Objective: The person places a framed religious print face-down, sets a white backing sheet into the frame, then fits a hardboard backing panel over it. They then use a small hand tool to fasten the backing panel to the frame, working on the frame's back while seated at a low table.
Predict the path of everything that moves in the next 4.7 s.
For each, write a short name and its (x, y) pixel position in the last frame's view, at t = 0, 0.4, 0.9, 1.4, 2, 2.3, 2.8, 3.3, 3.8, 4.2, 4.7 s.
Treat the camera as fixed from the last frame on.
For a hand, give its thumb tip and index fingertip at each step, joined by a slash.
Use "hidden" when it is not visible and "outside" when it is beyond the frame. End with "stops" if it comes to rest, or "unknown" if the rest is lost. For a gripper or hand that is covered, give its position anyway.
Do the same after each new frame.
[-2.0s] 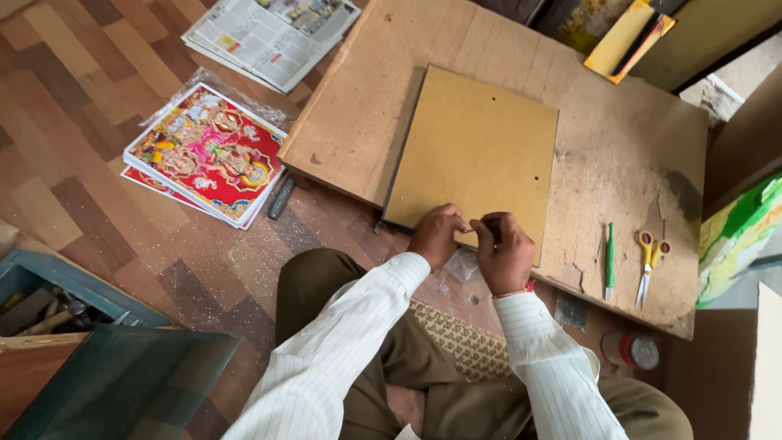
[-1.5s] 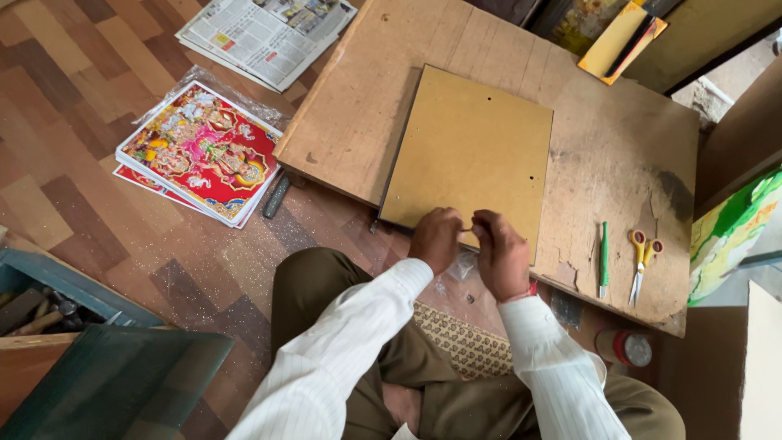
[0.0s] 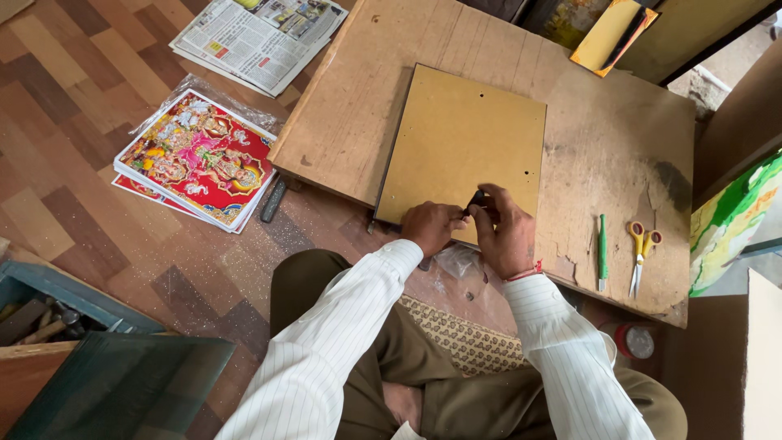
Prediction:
small black-handled screwdriver: (475, 202) (471, 207) (470, 212) (475, 208) (473, 211) (483, 211) (480, 215) (478, 212) (493, 222) (562, 216) (514, 257)
left hand: (468, 220)/(467, 218) (468, 223)/(466, 218) (469, 224)/(464, 219) (467, 224)/(466, 220) (470, 224)/(465, 220) (473, 225)/(472, 217) (471, 225)/(472, 220) (472, 225)/(470, 221) (476, 226)/(475, 220) (453, 224)/(461, 219) (421, 218)/(427, 219)
right hand: (476, 208)/(483, 187) (479, 208)/(470, 186) (471, 209)/(467, 194) (469, 206)/(476, 198) (476, 210)/(476, 195) (473, 209)/(485, 208) (476, 212)/(477, 206) (476, 213)/(475, 201) (480, 208)/(493, 218) (564, 220)/(565, 214) (496, 251)/(495, 251)

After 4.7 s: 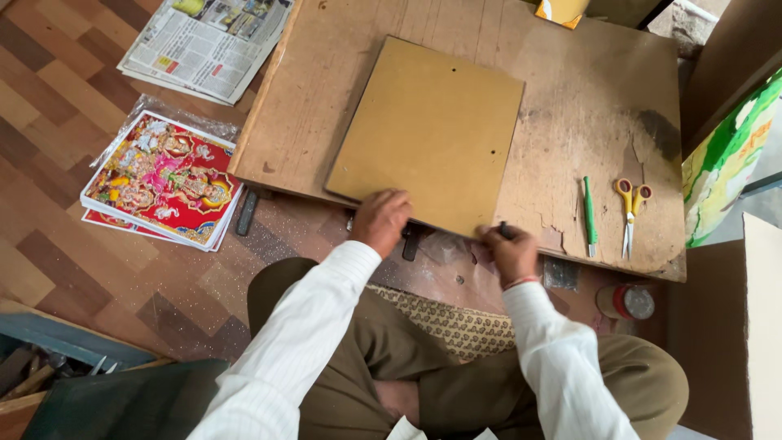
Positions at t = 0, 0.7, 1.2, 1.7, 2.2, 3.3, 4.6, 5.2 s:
small black-handled screwdriver: (503, 232) (477, 244) (459, 252) (459, 250) (478, 221) (511, 217) (465, 194) (469, 194)
left hand: (400, 208)/(406, 207) (421, 226)/(423, 215) (419, 214)/(421, 202) (420, 214)/(421, 203) (428, 209)/(431, 195) (439, 202)/(436, 198) (440, 208)/(441, 206) (438, 208)/(441, 207)
right hand: (483, 229)/(483, 229) (448, 252)/(449, 246) (453, 252)/(454, 239) (449, 246)/(455, 242) (460, 222)/(462, 218) (503, 197)/(499, 188) (465, 195)/(474, 165) (465, 197)/(478, 168)

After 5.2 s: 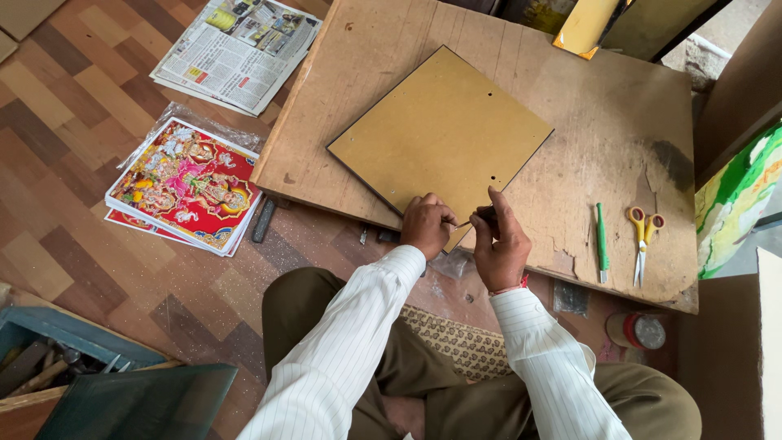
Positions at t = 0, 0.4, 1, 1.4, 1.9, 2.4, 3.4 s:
left hand: (450, 225)/(453, 225) (449, 226)/(452, 225) (461, 221)/(464, 217) stops
right hand: (479, 217)/(493, 189) (479, 214)/(489, 196) (465, 211)/(481, 197) (471, 204)/(477, 190) (475, 208)/(476, 182) (473, 210)/(476, 193) (473, 210)/(476, 197)

